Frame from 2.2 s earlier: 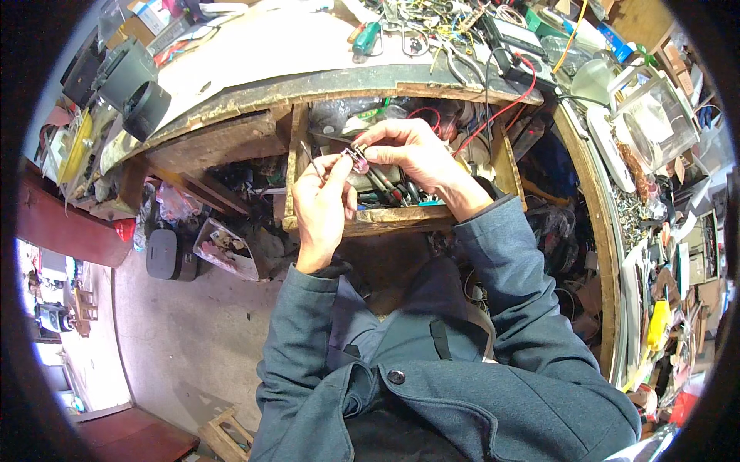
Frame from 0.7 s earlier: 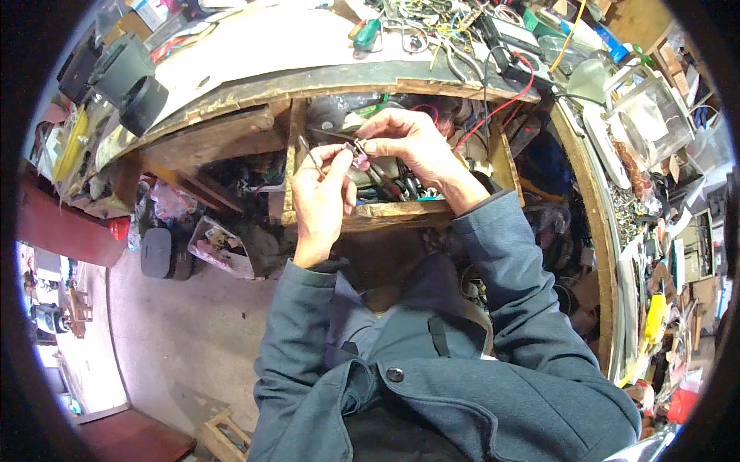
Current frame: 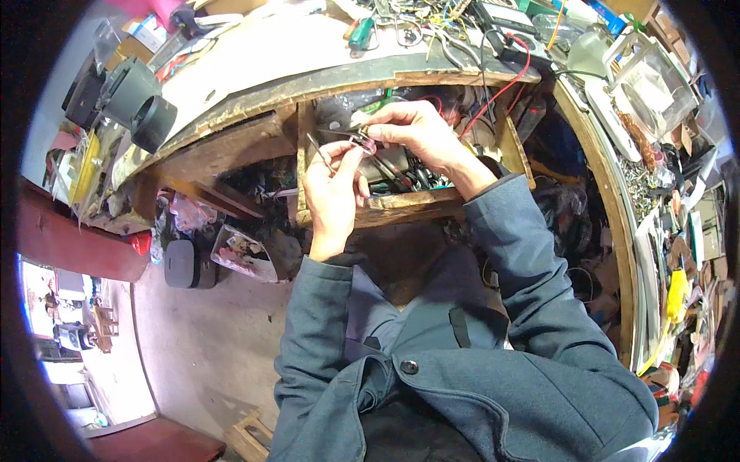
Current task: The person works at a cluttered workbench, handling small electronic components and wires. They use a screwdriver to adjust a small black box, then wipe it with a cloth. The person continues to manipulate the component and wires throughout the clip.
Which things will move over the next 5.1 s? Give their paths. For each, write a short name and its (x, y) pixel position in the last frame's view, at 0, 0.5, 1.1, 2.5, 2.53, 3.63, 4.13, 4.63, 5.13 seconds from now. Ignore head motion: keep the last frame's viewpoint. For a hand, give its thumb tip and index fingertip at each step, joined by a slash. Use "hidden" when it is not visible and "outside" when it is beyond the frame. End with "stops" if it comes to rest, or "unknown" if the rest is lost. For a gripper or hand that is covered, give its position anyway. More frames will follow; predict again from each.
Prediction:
right hand: (372, 135)/(364, 129) (371, 134)/(364, 129) (370, 132)/(364, 131) (367, 134)/(376, 136) (367, 134)/(377, 137) (368, 139)/(361, 131) (370, 130)/(359, 126) stops

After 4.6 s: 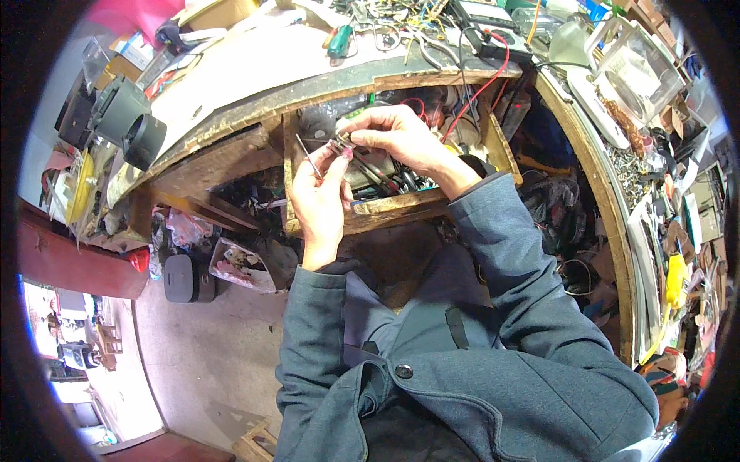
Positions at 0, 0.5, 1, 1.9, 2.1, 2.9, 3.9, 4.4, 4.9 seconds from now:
small pink and metal electronic component: (342, 147) (343, 147) (343, 146) (342, 145) (343, 145) (349, 148) (346, 142) (367, 84) outside
thin metal rod tool: (308, 155) (308, 155) (307, 156) (306, 158) (306, 157) (306, 159) (312, 153) (346, 138) (349, 162)
left hand: (345, 155)/(340, 146) (343, 157)/(337, 144) (345, 157)/(336, 144) (343, 158)/(334, 144) (343, 160)/(333, 145) (343, 161)/(331, 145) (345, 161)/(343, 151) (349, 155)/(351, 148) (366, 181)/(363, 165)
right hand: (352, 140)/(341, 132) (353, 143)/(343, 132) (353, 140)/(344, 133) (352, 140)/(343, 131) (351, 138)/(342, 130) (356, 138)/(349, 137) (354, 138)/(350, 137) (374, 73)/(371, 72) outside

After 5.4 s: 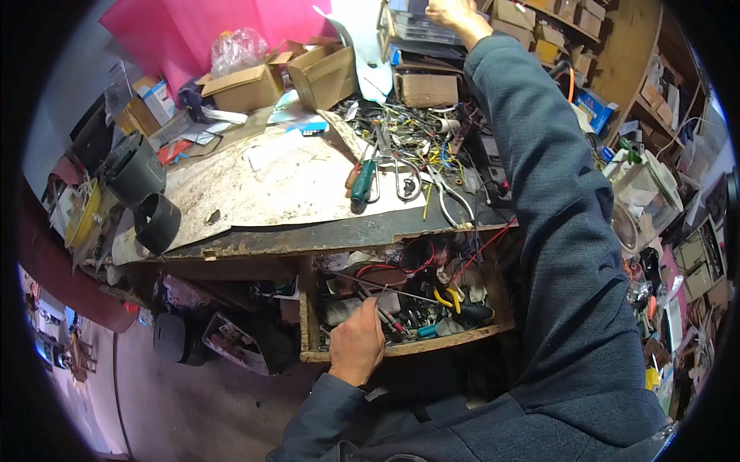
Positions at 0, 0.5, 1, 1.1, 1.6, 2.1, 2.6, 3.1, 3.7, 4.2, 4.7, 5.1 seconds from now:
right hand: (432, 2)/outside (434, 7)/outside (428, 105)/(421, 103) (428, 104)/(424, 98) (449, 96)/(445, 84) (438, 104)/(448, 91) (454, 69)/(460, 63) (475, 48)/(475, 50) outside (445, 4)/outside outside outside

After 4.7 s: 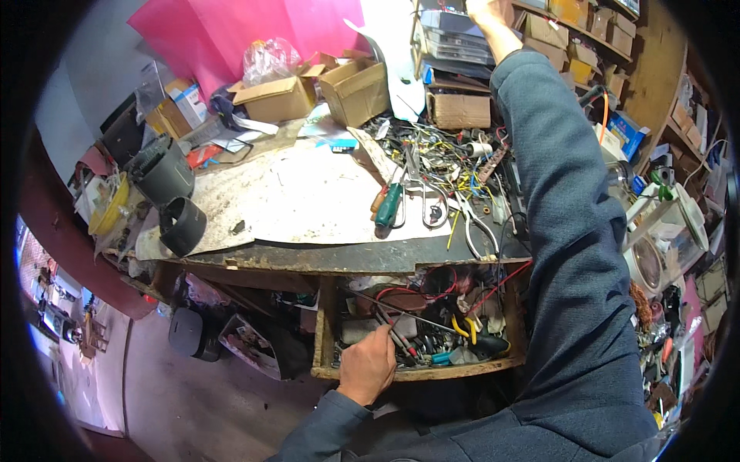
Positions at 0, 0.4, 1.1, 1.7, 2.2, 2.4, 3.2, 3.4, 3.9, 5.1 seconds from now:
right hand: outside (468, 5)/(469, 2) (465, 131)/(463, 120) (469, 121)/(474, 112) (467, 153)/(462, 141) (469, 148)/(465, 138) (474, 143)/(466, 136) (466, 139)/(464, 130) (469, 149)/(469, 139) (460, 137)/(475, 132)

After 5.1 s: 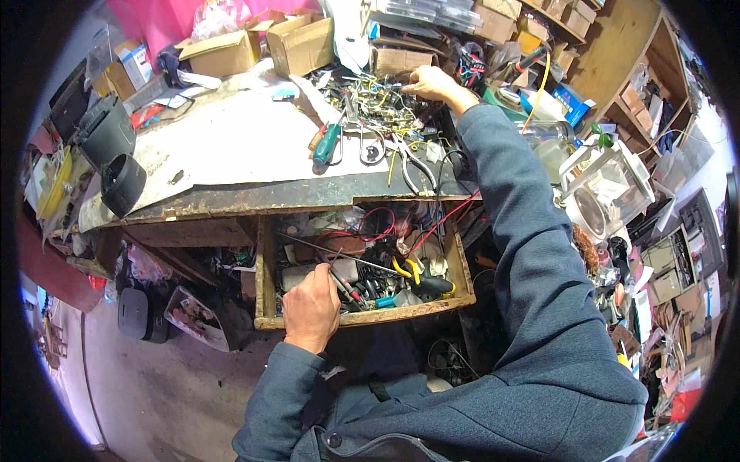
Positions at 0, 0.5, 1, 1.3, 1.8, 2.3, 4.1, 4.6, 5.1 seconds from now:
right hand: (401, 92)/(416, 88) (411, 102)/(411, 90) (391, 118)/(393, 112) (411, 101)/(404, 96) (400, 104)/(396, 97) (387, 106)/(384, 100) (398, 113)/(386, 103) (325, 114)/(330, 106) (300, 157)/(321, 140)

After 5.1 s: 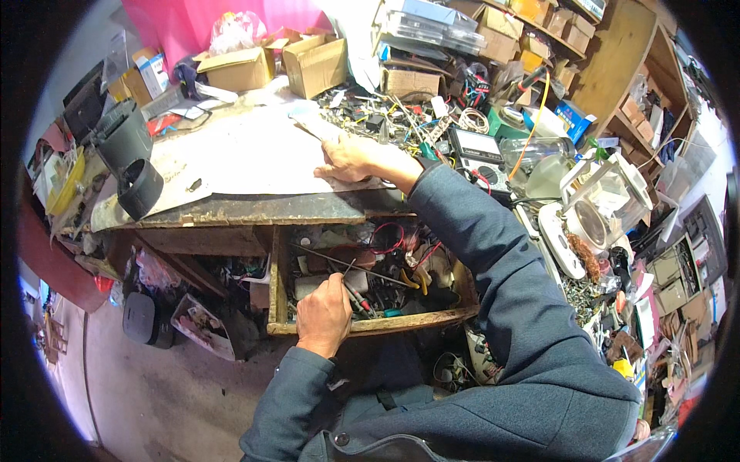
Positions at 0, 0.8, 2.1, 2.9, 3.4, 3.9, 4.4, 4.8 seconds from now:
left hand: (341, 285)/(339, 279) (344, 287)/(343, 282) (345, 292)/(342, 282) (357, 285)/(354, 281) (366, 283)/(360, 264) (365, 289)/(353, 266) (318, 284)/(309, 272) (262, 286)/(261, 281)
right hand: (314, 173)/(335, 157) (325, 161)/(335, 151) (376, 90)/(374, 89) (305, 144)/(297, 142) (177, 307)/(176, 299) (260, 349)/(252, 341) (275, 272)/(278, 269) (268, 261)/(273, 263)

